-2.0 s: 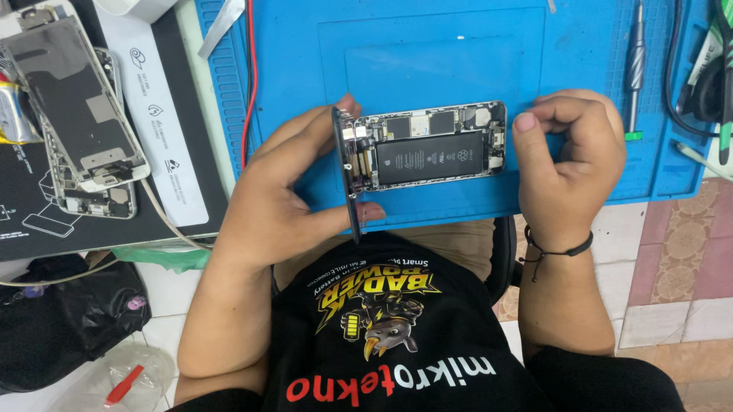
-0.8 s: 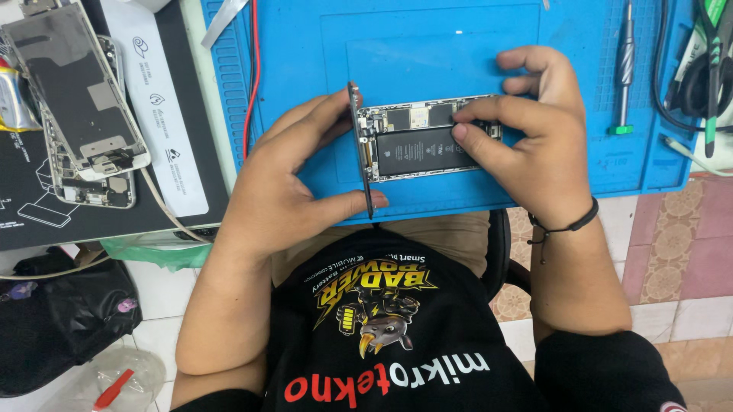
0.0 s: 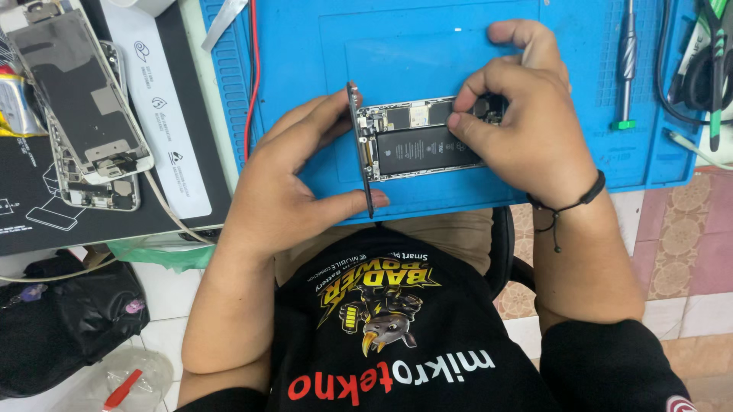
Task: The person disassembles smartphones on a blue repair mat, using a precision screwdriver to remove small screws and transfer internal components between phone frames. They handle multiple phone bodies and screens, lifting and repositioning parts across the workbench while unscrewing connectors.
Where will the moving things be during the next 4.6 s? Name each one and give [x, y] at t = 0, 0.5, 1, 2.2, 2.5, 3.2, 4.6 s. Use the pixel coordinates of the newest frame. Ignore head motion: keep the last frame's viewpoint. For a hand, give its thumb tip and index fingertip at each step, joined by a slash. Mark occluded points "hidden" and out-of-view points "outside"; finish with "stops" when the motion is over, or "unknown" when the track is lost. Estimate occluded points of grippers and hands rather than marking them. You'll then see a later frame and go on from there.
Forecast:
black screen with red backing: [361, 149] [359, 149] [366, 147] [365, 148] [362, 149] [389, 138] [363, 182]
right hand: [454, 123]/[466, 105] [444, 117]/[455, 103] [385, 127]/[384, 109] [383, 124]/[384, 111] [382, 125]/[385, 112] [398, 173]/[371, 90] [384, 129]/[381, 109]

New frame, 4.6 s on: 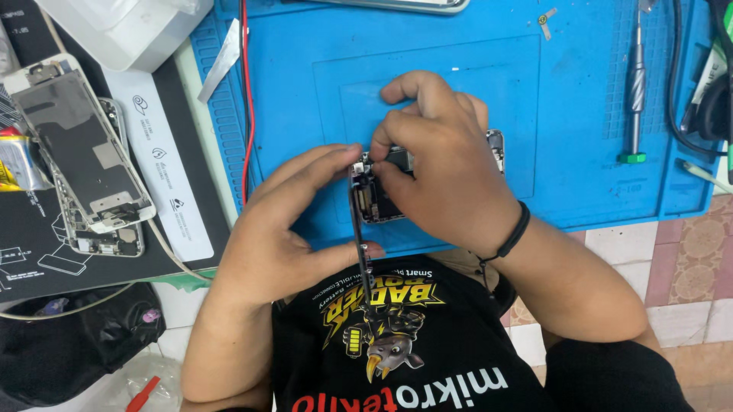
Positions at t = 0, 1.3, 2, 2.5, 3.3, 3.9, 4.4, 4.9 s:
open phone body with black battery: [412, 177] [412, 177] [412, 177] [412, 177] [412, 177] [437, 185] [427, 130] [355, 81]
black screen with red backing: [360, 235] [361, 224] [359, 224] [361, 225] [341, 223] [190, 232] [176, 304] [268, 309]
left hand: [375, 254]/[353, 150] [371, 259]/[342, 154] [371, 261]/[344, 154] [371, 258]/[344, 154] [368, 258]/[342, 153] [309, 312]/[256, 177] [290, 359]/[234, 224] [333, 398]/[323, 254]
right hand: [381, 173]/[377, 157] [378, 184]/[378, 167] [377, 183]/[372, 167] [378, 184]/[373, 168] [382, 199]/[380, 147] [447, 233]/[445, 152] [432, 191]/[451, 88] [366, 134]/[346, 29]

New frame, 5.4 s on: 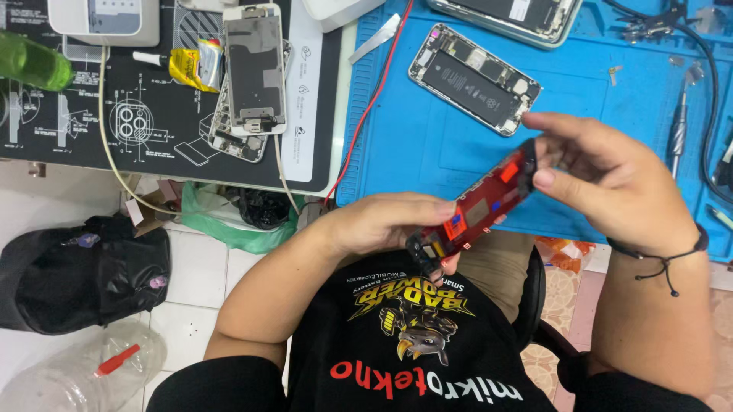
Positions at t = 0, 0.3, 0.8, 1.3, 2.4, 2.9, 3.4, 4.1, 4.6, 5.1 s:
open phone body with black battery: [474, 79] [474, 79] [474, 79] [474, 79] [492, 70] outside outside outside stops
black screen with red backing: [479, 208] [508, 197] [501, 179] [491, 181] stops
white screen with metal backplate: [254, 69] [254, 69] [254, 69] [254, 69] [236, 50] [181, 82] [216, 95] [508, 205] [562, 119] [522, 112]
left hand: [448, 206]/[460, 251] [385, 136]/[454, 208] [247, 168]/[235, 163] [291, 131]/[195, 77] [212, 118]/[171, 82] [108, 151]/[167, 113] [126, 169]/[199, 120] [447, 244]/[475, 121] [438, 212]/[435, 87] [450, 204]/[450, 98]
right hand: [541, 182]/[530, 126] [582, 193]/[571, 167] [552, 191]/[560, 155] [535, 189]/[561, 148] [489, 122]/[514, 65] [340, 7]/outside outside [577, 191]/[551, 166] [618, 123]/[611, 101] [559, 117]/[562, 85]

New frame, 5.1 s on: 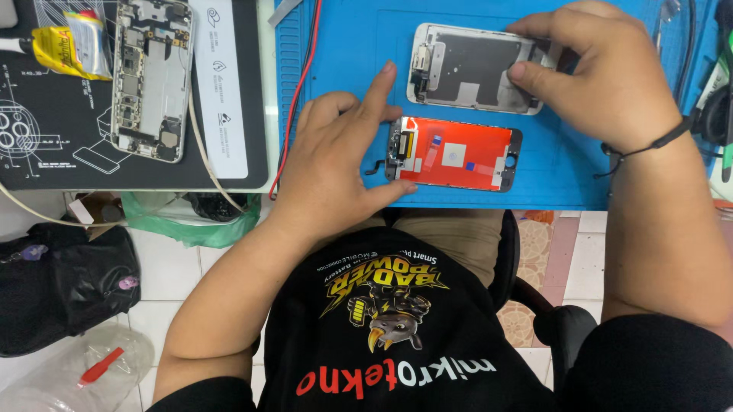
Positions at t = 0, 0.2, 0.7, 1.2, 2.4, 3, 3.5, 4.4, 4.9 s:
black screen with red backing: [454, 154] [460, 154] [471, 149] stops
silver screwdriver with green cap: [647, 70] [647, 70] [641, 69] [636, 68] outside outside hidden hidden outside
left hand: [407, 189]/[389, 67] [413, 190]/[394, 72] [430, 199]/[404, 76] [396, 153]/[372, 151] [393, 160]/[377, 159] [388, 162]/[375, 158] [387, 158]/[373, 157] [394, 159]/[380, 154] [521, 122]/[516, 87]
right hand: [523, 74]/[524, 35] [518, 73]/[516, 32] [583, 93]/[594, 52] [599, 128]/[602, 116] outside/[720, 135] [701, 193]/[729, 181] outside outside outside

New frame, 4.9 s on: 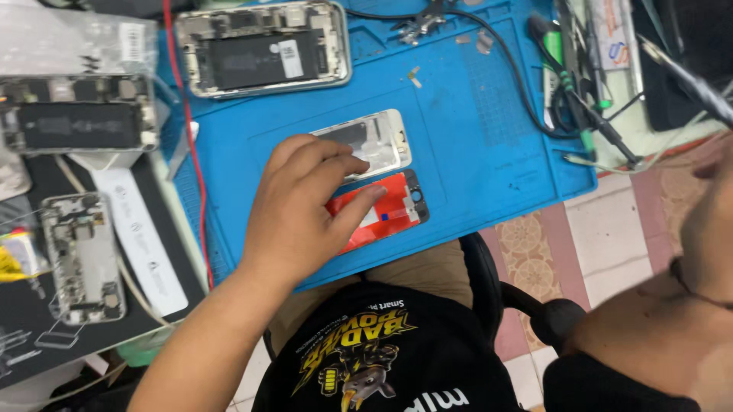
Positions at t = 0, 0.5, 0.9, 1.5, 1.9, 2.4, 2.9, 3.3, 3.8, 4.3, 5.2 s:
white screen with metal backplate: [361, 143] [361, 143] [344, 141] [342, 140] [340, 140] [339, 138] [338, 137] [334, 136] [331, 134] [335, 142] [336, 143]
gray precision screwdriver: [699, 89] [629, 134] [477, 113] [421, 107] [412, 107] [398, 116] [399, 115] [482, 122] [464, 145] [431, 114] [389, 122]
left hand: [373, 197]/[357, 173] [402, 198]/[387, 166] [431, 218]/[398, 147] [429, 215]/[392, 145] [424, 216]/[390, 150] [410, 216]/[386, 157] [407, 212]/[386, 163] [379, 161]/[370, 139] [386, 162]/[386, 145] [395, 194]/[378, 152] [393, 200]/[377, 152]
right hand: [714, 168]/[691, 161] [671, 146]/[651, 154] [501, 110]/[503, 99] [451, 95]/[455, 94] [433, 94]/[447, 92] [417, 112]/[419, 86] [417, 120]/[421, 96] [497, 125]/[499, 103] [475, 146]/[483, 128] [448, 109]/[458, 100] [404, 115]/[423, 100]

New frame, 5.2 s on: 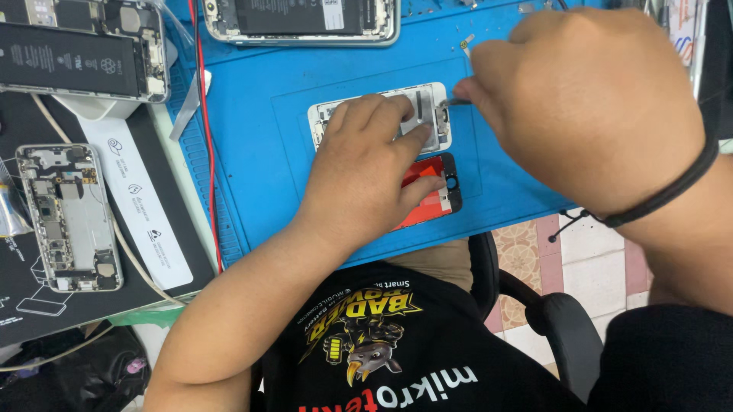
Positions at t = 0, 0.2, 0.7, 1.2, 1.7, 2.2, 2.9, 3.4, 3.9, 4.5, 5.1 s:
white screen with metal backplate: [381, 118] [381, 117] [383, 117] [386, 113] [386, 113] [382, 117] [381, 117] [403, 124] [383, 128] [380, 131] [375, 135]
gray precision screwdriver: [456, 102] [460, 100] [470, 97] [517, 118] [515, 130] [503, 121] [480, 120] [470, 120] [466, 122] [485, 108] [500, 97]
left hand: [434, 189]/[425, 133] [435, 188]/[426, 135] [434, 177]/[420, 137] [434, 140]/[432, 121] [438, 143]/[446, 116] [426, 172]/[416, 118] [428, 177]/[413, 128] [420, 152]/[404, 117] [359, 114]/[341, 88] [370, 122]/[344, 88] [373, 127]/[348, 94]
right hand: [476, 95]/[504, 81] [476, 86]/[499, 67] [490, 104]/[494, 78] [538, 114]/[540, 104] [524, 147]/[539, 124] [521, 127]/[535, 112] [495, 121]/[507, 113] [489, 119]/[493, 98] [482, 116]/[495, 91] [497, 115]/[523, 109] [504, 113]/[529, 104]

